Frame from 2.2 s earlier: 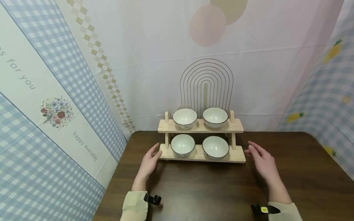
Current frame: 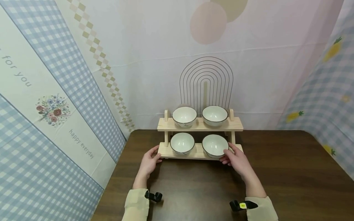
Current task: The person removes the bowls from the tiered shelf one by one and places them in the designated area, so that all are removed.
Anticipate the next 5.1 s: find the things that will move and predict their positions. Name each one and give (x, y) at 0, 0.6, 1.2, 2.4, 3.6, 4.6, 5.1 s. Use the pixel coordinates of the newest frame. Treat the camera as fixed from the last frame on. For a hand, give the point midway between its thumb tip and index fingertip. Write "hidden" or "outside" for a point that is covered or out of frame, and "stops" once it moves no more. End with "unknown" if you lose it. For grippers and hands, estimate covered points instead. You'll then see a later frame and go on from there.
white bowl with dark rim: (215, 147) (216, 148) (212, 154) (186, 173) (170, 177) stops
right hand: (227, 146) (228, 148) (223, 152) (197, 167) (181, 173) stops

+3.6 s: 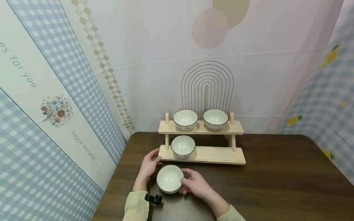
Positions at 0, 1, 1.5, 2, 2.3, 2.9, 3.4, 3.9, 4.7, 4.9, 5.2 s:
right hand: (182, 175) (182, 175) (181, 175) (184, 170) (188, 170) (203, 152) (197, 142) (194, 144) (195, 141) stops

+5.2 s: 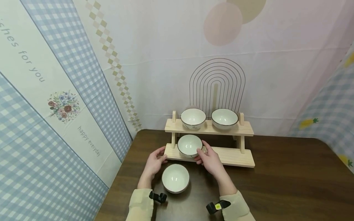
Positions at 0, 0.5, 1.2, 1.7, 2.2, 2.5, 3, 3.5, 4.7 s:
white bowl with dark rim: (190, 146) (191, 146) (192, 147) (193, 147) (193, 150) (193, 151) (194, 154) (199, 157) (200, 181)
right hand: (201, 144) (202, 145) (203, 147) (205, 148) (204, 152) (204, 152) (205, 154) (211, 156) (211, 174)

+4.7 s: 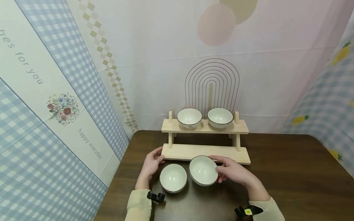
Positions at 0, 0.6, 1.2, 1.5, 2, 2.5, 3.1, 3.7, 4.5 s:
white bowl with dark rim: (204, 171) (206, 181) (207, 180) (206, 181) stops
right hand: (213, 162) (213, 170) (213, 169) (212, 170) (211, 169) (211, 170) (211, 170) (212, 171) (214, 167)

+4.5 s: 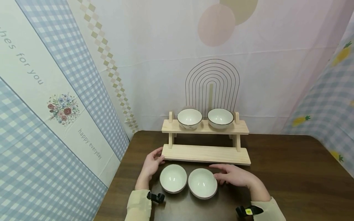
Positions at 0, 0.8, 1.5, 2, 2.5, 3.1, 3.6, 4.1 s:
left hand: (165, 151) (161, 144) (160, 128) (166, 123) stops
right hand: (213, 171) (215, 157) (233, 138) (239, 120) (232, 116) stops

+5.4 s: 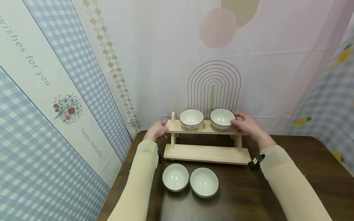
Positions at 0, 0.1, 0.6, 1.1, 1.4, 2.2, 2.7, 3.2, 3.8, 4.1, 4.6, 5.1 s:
white bowl with dark rim: (223, 119) (223, 120) (224, 122) (226, 130) (227, 138) (236, 162) (236, 174) (236, 187) stops
right hand: (233, 117) (234, 117) (236, 121) (238, 129) (238, 135) (246, 158) (245, 166) (244, 176) stops

